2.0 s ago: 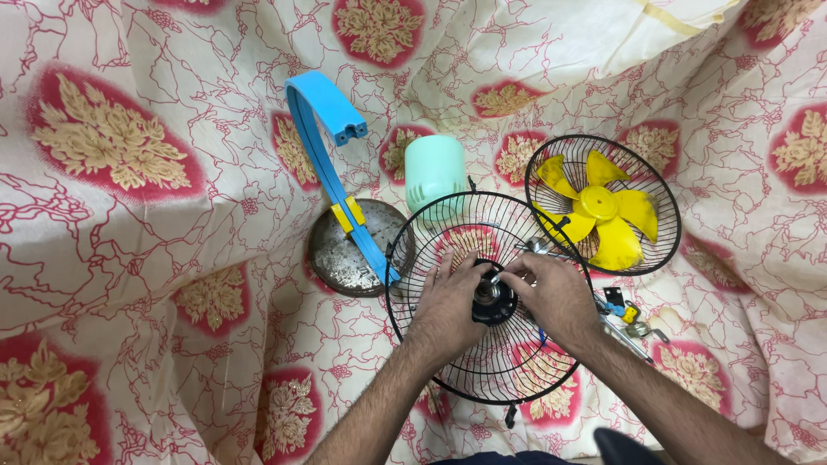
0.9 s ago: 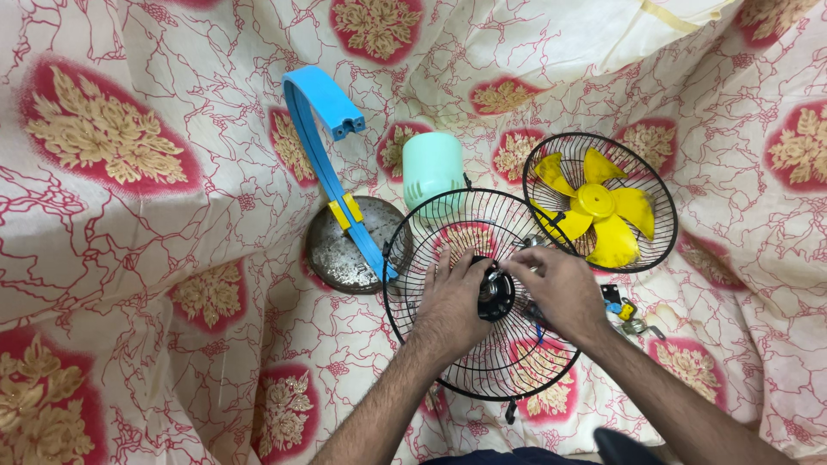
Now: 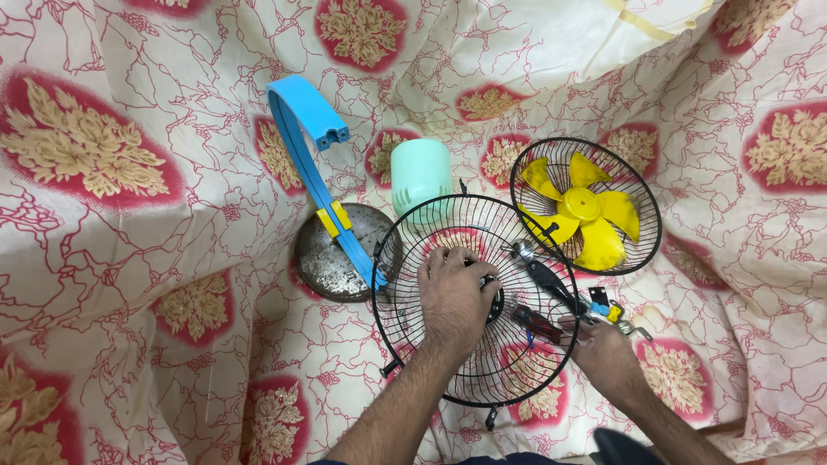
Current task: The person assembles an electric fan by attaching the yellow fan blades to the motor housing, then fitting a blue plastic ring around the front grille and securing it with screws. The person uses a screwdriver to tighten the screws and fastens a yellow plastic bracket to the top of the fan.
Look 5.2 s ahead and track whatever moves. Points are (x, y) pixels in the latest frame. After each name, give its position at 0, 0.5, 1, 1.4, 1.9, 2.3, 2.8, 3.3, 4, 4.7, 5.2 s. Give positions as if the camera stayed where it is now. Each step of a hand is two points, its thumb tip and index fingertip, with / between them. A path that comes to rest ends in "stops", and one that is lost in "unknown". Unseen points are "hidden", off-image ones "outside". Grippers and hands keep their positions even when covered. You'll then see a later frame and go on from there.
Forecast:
red and black screwdriver: (556, 333) (594, 313) hidden (558, 233) (540, 227) (541, 223) (544, 235) (552, 233) (542, 239) (551, 240) (544, 245)
left hand: (500, 287)/(491, 277) (497, 282)/(488, 275) (495, 283)/(485, 275) (495, 280)/(484, 272) (495, 278)/(485, 271) (493, 282)/(484, 268) (500, 302)/(482, 265) stops
right hand: (561, 339)/(567, 336) (593, 332)/(596, 337) (598, 236)/(586, 231) (545, 234)/(547, 221) (534, 243)/(532, 217) (524, 241)/(527, 233) (531, 245)/(535, 238) (536, 241)/(547, 241) (543, 252)/(544, 236) (543, 252)/(540, 233) (543, 255)/(533, 236)

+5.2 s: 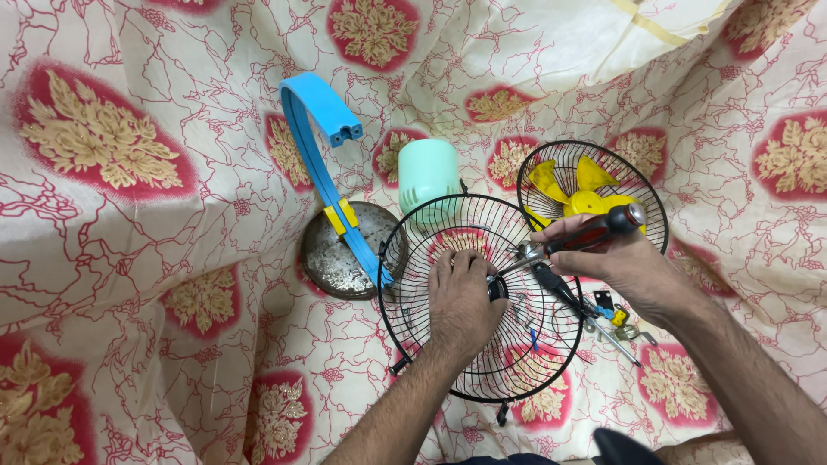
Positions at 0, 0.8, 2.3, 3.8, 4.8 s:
right hand: (550, 258)/(540, 239) (540, 250)/(551, 248) (551, 250)/(548, 233) (533, 247)/(547, 254) (538, 250)/(546, 253)

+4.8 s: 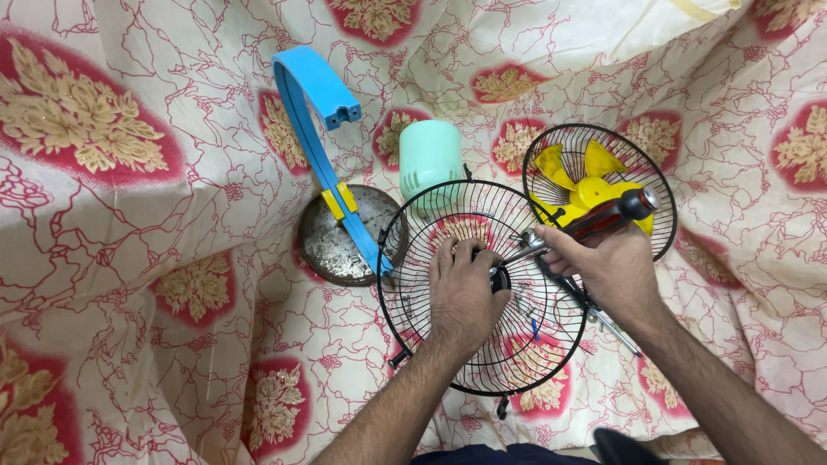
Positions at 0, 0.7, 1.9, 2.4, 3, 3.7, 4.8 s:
red and black screwdriver: (581, 229) (585, 228) (591, 319) (595, 349) stops
yellow fan blades: (594, 192) (594, 192) (594, 192) (594, 192) (609, 177) (561, 241) (494, 266)
left hand: (510, 299)/(496, 260) (510, 300)/(495, 260) (411, 316)/(364, 300) (406, 320)/(449, 321) (406, 291)/(441, 292) (405, 293)/(443, 302) (411, 284)/(391, 258)
right hand: (546, 237)/(554, 240) (560, 234)/(567, 236) (589, 312)/(583, 316) (602, 241)/(605, 243) (596, 212)/(615, 201) (577, 303)/(577, 274) (514, 326)/(523, 302)

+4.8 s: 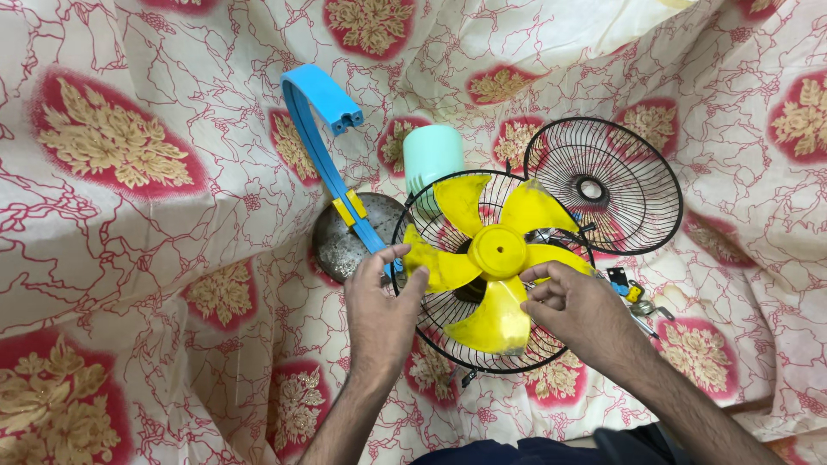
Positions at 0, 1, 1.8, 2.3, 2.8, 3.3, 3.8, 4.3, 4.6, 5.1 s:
black front wire grille: (601, 186) (601, 186) (601, 186) (601, 186) (599, 180) (644, 177) (616, 206) stops
mint green motor cover: (434, 163) (434, 163) (434, 163) (434, 163) (434, 163) (434, 163) (437, 155) (461, 139) (495, 119) (630, 187)
left hand: (422, 274)/(402, 252) (402, 283)/(382, 278) (373, 292)/(377, 282) (367, 217)/(339, 209) (386, 235)/(352, 226) (377, 226)/(347, 221) (414, 162)/(398, 172) (435, 138)/(438, 148) (421, 144)/(425, 146) (389, 286)/(391, 284)
right hand: (523, 308)/(531, 285) (580, 250)/(599, 220) (606, 270)/(594, 274) (615, 269)/(608, 269) (615, 241)/(606, 245) (683, 236)/(677, 240) (632, 188)/(640, 176) (447, 153)/(461, 153) (493, 135)/(516, 119) (619, 212)/(672, 183)

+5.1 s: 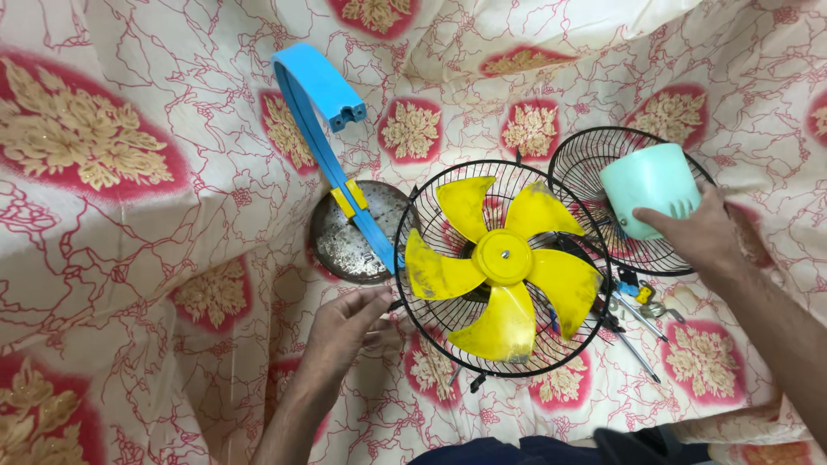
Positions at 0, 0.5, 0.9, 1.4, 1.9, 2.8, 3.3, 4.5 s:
mint green motor cover: (651, 190) (690, 194) (709, 196) stops
blue curved stand with metal base: (349, 198) (349, 198) (342, 200) (415, 111) (440, 120) (496, 130) (540, 126) (574, 175)
left hand: (387, 298)/(389, 293) (281, 124)/(296, 141) outside/(336, 9) outside/(377, 18) (275, 166)/(307, 183) (345, 173)/(366, 187) (364, 185)/(379, 204) (392, 223)/(408, 235)
right hand: (636, 216)/(695, 184) (628, 226)/(654, 199) (595, 229)/(598, 206) (581, 206)/(584, 185) (569, 165)/(572, 155) (582, 148)/(584, 148) (627, 134)/(633, 131) (636, 219)/(648, 215)

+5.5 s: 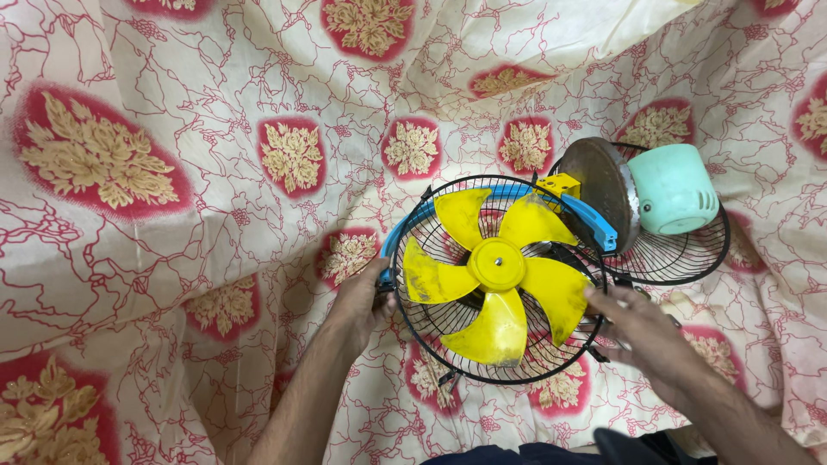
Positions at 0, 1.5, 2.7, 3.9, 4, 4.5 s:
black rear grille with motor: (498, 279) (489, 251) stops
blue curved stand with metal base: (557, 191) (548, 175) (552, 186) (548, 188) (549, 187) (547, 177)
small blue plastic clip: hidden (621, 292) (404, 294) (396, 300) stops
left hand: (384, 262)/(391, 280) (386, 255)/(378, 250) (390, 292)/(396, 266) (388, 288)/(391, 274) stops
right hand: (594, 294)/(603, 295) (625, 300)/(628, 287) (413, 303)/(419, 288) (510, 232)/(518, 219) (582, 208)/(617, 187) (599, 206)/(608, 165)

